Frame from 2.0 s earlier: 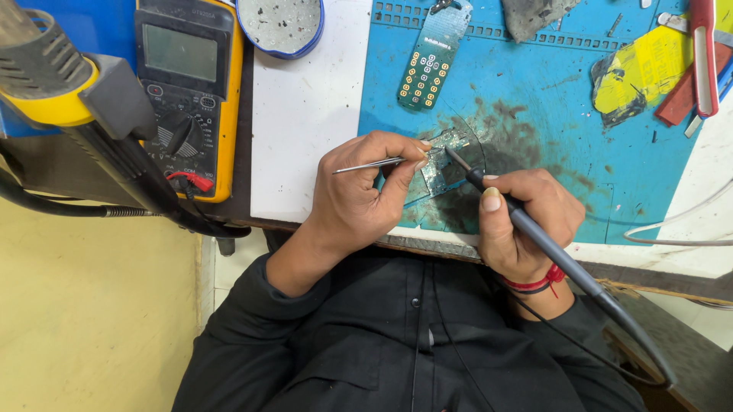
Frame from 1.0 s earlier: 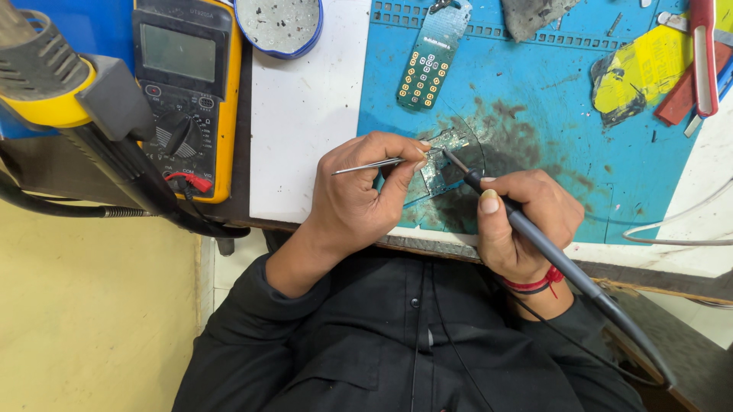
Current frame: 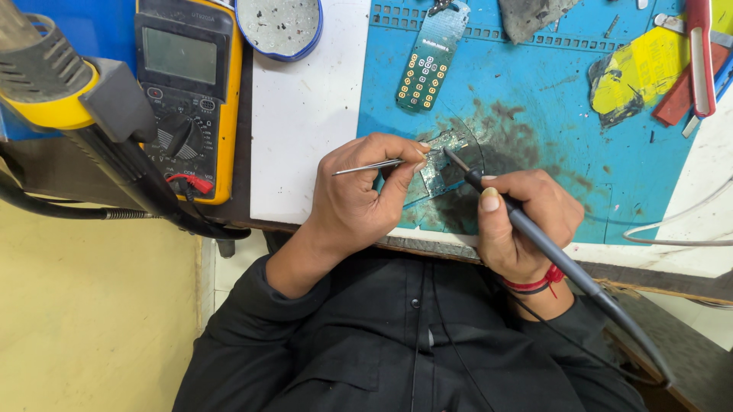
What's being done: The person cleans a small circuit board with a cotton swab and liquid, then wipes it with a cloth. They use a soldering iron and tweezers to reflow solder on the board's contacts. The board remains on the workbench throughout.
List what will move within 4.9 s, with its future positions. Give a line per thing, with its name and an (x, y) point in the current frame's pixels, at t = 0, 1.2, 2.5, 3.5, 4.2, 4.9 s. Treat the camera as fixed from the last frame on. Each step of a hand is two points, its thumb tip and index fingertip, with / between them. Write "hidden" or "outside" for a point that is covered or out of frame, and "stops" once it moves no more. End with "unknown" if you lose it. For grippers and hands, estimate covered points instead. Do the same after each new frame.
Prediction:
grey soldering iron: (527, 227) (531, 226) (479, 185) (538, 219) stops
metal tweezers: (381, 165) (382, 165) (361, 166) (382, 163) stops
left hand: (417, 162)/(414, 155) (418, 163)/(416, 156) (402, 156)/(389, 151) (417, 163)/(410, 160) stops
right hand: (488, 186)/(495, 187) (492, 189)/(498, 188) (429, 191)/(462, 145) (493, 186)/(496, 185) stops

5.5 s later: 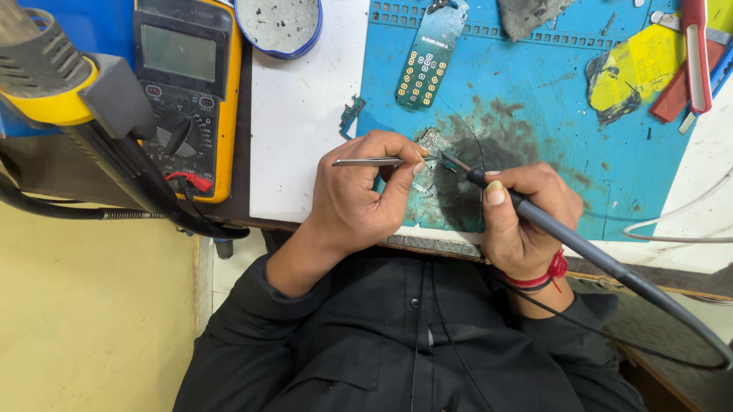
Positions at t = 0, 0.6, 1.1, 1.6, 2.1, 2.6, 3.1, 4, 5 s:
grey soldering iron: (537, 215) (537, 219) (535, 220) (531, 222) (533, 221) (531, 223) (531, 222) (460, 188) (498, 151)
metal tweezers: (381, 161) (381, 161) (381, 162) (381, 162) (382, 162) (381, 161) (382, 160) (359, 162) (356, 126)
small green circuit board: (432, 159) (432, 159) (432, 159) (432, 159) (432, 159) (432, 159) (432, 159) (417, 169) (424, 140)
left hand: (418, 162)/(410, 157) (418, 161)/(410, 157) (417, 161)/(411, 157) (418, 163)/(411, 159) (419, 162)/(412, 158) (418, 162)/(410, 157) (419, 162)/(411, 157) (400, 162)/(392, 155) (392, 121)/(383, 112)
right hand: (493, 180)/(498, 181) (492, 184)/(496, 184) (491, 184)/(496, 184) (491, 185)/(494, 185) (490, 183)/(494, 184) (490, 184)/(493, 183) (491, 185)/(496, 186) (429, 191)/(446, 139) (467, 146)/(501, 100)

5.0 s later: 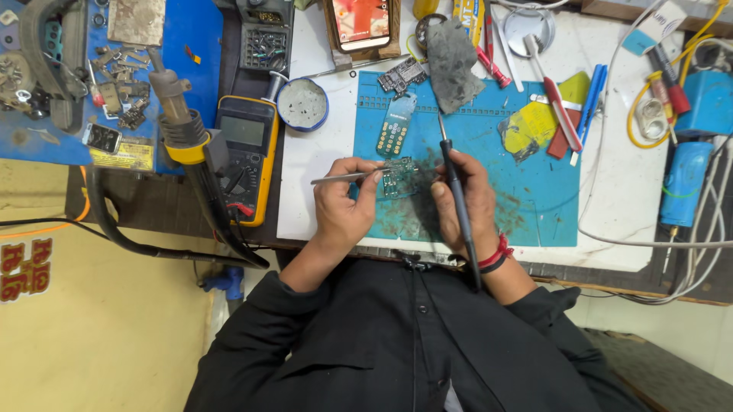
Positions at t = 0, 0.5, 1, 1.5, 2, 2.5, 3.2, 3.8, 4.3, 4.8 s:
grey soldering iron: (456, 187) (466, 193) (461, 197) (464, 206) (468, 204) (461, 197) (490, 195) (475, 200) stops
right hand: (434, 185)/(452, 152) (439, 178)/(443, 166) (438, 181)/(438, 175) (442, 189)/(442, 186) (448, 186)/(448, 185) (435, 184)/(446, 171) (468, 177)/(465, 177) (447, 185)/(448, 185) stops

